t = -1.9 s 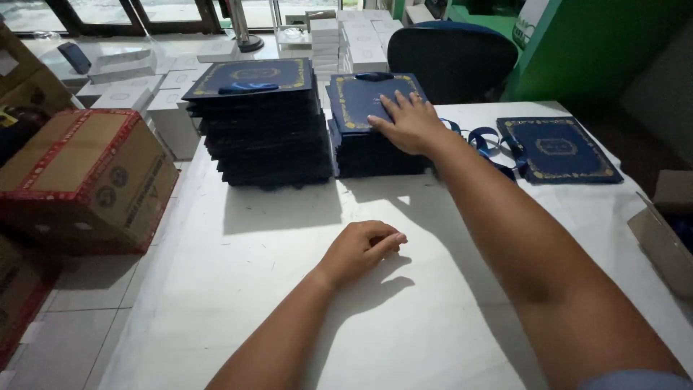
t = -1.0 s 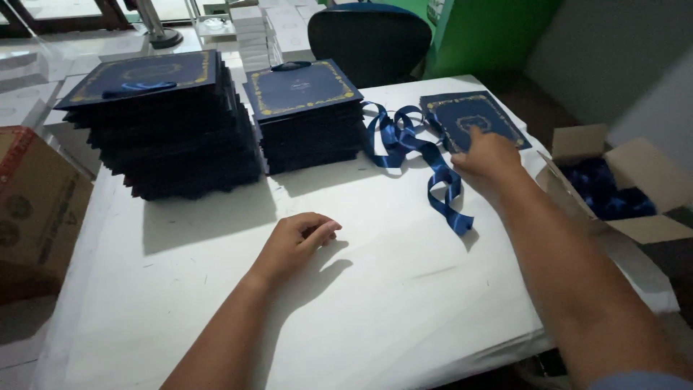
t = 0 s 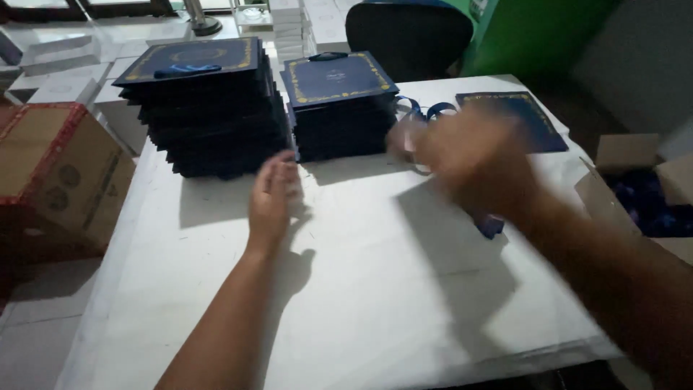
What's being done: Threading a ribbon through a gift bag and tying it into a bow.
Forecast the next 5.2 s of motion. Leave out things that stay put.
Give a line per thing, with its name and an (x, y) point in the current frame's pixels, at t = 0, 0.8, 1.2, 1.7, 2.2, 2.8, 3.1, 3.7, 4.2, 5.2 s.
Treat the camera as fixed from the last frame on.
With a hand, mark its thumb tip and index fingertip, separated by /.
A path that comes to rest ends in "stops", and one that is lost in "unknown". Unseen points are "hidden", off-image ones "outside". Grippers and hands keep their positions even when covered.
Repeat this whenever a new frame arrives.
navy gift bag with gold border: (476, 113) (357, 280) stops
blue satin ribbon: hidden (445, 136) (444, 122) (339, 191) (367, 178) (391, 192) (409, 194) (433, 194) (438, 194) (431, 195)
left hand: (279, 166)/(292, 156) (364, 261)/(360, 193) (366, 260)/(359, 193) (372, 244)/(338, 179) (322, 172)/(320, 199) (333, 204)/(339, 205) (368, 227)/(360, 231) (345, 188)/(345, 186) (350, 192)/(348, 180) (349, 194)/(352, 188)
right hand: (401, 144)/(431, 162) (451, 147)/(451, 138) (456, 121)/(452, 116) (368, 212)/(358, 209) (409, 157)/(404, 170) (444, 127)/(465, 127) (352, 214)/(343, 183) (362, 200)/(359, 199) (365, 193)/(365, 196) (362, 196)/(356, 194)

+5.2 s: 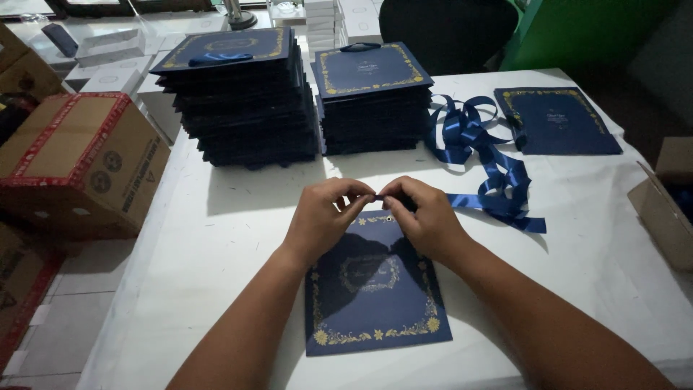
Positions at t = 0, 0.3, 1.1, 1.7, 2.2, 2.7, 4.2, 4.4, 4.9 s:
navy gift bag with gold border: (372, 281) (372, 281) (372, 281) (372, 281) (374, 281) (371, 287) (373, 297) stops
blue satin ribbon: (459, 200) (458, 201) (460, 201) (460, 202) (476, 203) (465, 203) (448, 202) (448, 202) (446, 208)
left hand: (370, 195)/(374, 189) (373, 198)/(375, 192) (372, 214)/(377, 205) (376, 202)/(380, 202) (372, 205)/(375, 194) (375, 219)/(369, 207) (363, 223)/(366, 213) (360, 222)/(364, 211) (329, 190)/(326, 170)
right hand: (384, 198)/(379, 195) (382, 199)/(377, 192) (385, 193)/(377, 189) (382, 196)/(379, 195) (392, 194)/(392, 191) (385, 208)/(389, 205) (372, 222)/(376, 223) (372, 226)/(378, 227) (363, 242)/(374, 217)

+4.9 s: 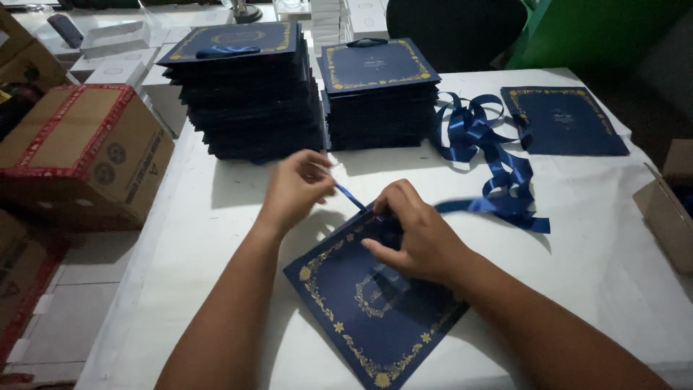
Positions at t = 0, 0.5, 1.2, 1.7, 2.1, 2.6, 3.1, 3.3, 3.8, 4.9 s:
navy gift bag with gold border: (377, 295) (383, 295) (380, 298) (420, 311) stops
blue satin ribbon: (450, 206) (394, 227) (324, 184) (357, 183) (378, 177) (377, 190) (379, 188) (388, 189) (390, 202) (386, 211)
left hand: (333, 186)/(331, 166) (371, 211)/(372, 187) (291, 130)/(302, 129) (358, 165)/(359, 138) (395, 195)/(410, 185) (392, 191)/(404, 188) (385, 187)/(383, 186) (380, 183)/(377, 189) (378, 186)/(380, 180) (377, 195)/(386, 185)
right hand: (367, 238)/(379, 213) (391, 229)/(387, 186) (357, 237)/(350, 195) (379, 202)/(369, 175) (379, 213)/(396, 151) (392, 205)/(387, 169) (402, 193)/(395, 170) (389, 194)/(390, 178) (394, 187)/(392, 186) (390, 194)/(391, 191)

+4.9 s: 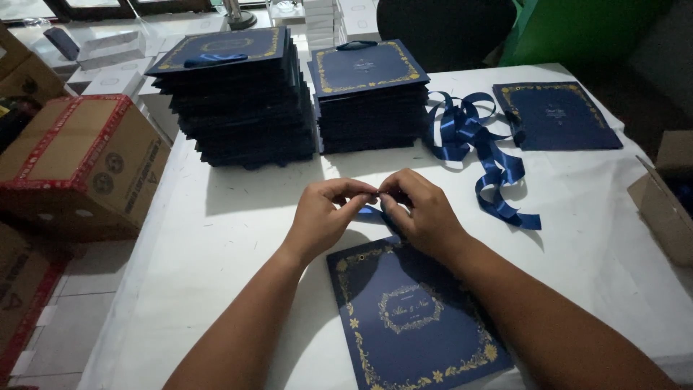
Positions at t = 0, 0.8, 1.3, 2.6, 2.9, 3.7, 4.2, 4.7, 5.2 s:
navy gift bag with gold border: (414, 312) (414, 312) (414, 312) (411, 280) (417, 268) (415, 266) (415, 267) stops
blue satin ribbon: (379, 212) (380, 215) (379, 214) (384, 184) (384, 171) (379, 170) (378, 169) (381, 166) (385, 167)
left hand: (370, 196)/(378, 186) (367, 207)/(374, 197) (368, 200)/(372, 195) (363, 218)/(356, 226) (365, 208)/(363, 213) (366, 207)/(365, 213) (366, 205)/(366, 211) (362, 206)/(367, 209) (363, 223)/(369, 203)
right hand: (382, 195)/(384, 192) (377, 194)/(374, 197) (377, 195)/(376, 195) (370, 214)/(377, 216) (373, 219)/(382, 220) (372, 219)/(377, 219) (373, 220)/(378, 220) (372, 218)/(377, 219) (369, 224)/(375, 223)

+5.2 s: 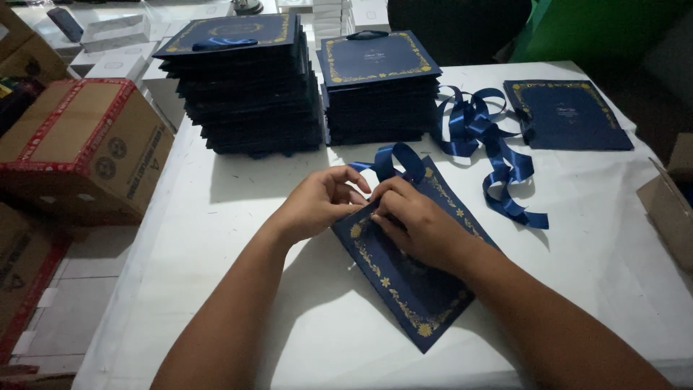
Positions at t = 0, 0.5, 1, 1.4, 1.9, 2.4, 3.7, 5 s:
navy gift bag with gold border: (417, 263) (421, 287) (410, 281) (396, 303) (398, 308) (396, 304) (397, 298) (393, 297)
blue satin ribbon: (394, 160) (354, 201) (367, 212) (373, 224) (369, 187) (376, 239) (376, 194) (366, 191)
left hand: (370, 217)/(376, 197) (302, 173)/(295, 160) (343, 227)/(319, 236) (346, 226)/(336, 230) (343, 201)/(332, 201) (343, 181)/(334, 173) (377, 180)/(379, 170) (356, 166)/(358, 165)
right hand: (376, 218)/(382, 217) (359, 264)/(364, 220) (402, 194)/(392, 195) (394, 220)/(398, 217) (395, 193)/(400, 193) (389, 178)/(388, 175) (374, 170)/(378, 162) (366, 181)/(362, 170)

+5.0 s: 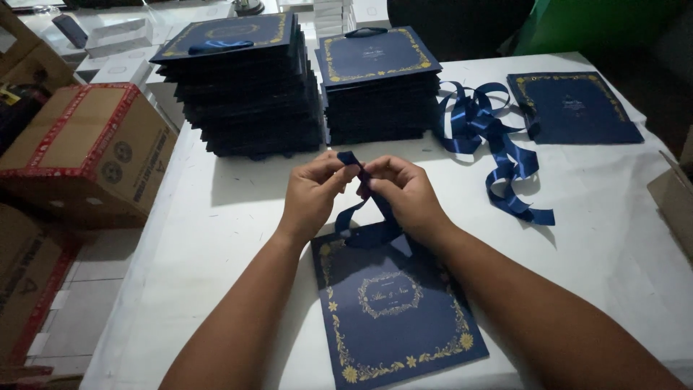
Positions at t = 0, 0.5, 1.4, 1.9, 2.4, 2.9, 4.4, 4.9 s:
navy gift bag with gold border: (394, 300) (391, 299) (382, 293) (382, 256) (382, 262) (364, 269) stops
blue satin ribbon: (366, 193) (366, 193) (352, 195) (358, 188) (362, 190) (352, 195) (358, 185) (363, 181)
left hand: (355, 168)/(357, 166) (361, 169)/(362, 167) (323, 149)/(319, 156) (342, 159)/(333, 154) (350, 194)/(345, 148) (343, 194)/(343, 159) (356, 186)/(347, 122) (361, 186)/(345, 123)
right hand: (366, 182)/(361, 172) (362, 183)/(356, 176) (357, 200)/(357, 193) (370, 184)/(371, 184) (359, 194)/(366, 200) (351, 202)/(351, 206) (365, 185)/(360, 191) (368, 180)/(363, 168)

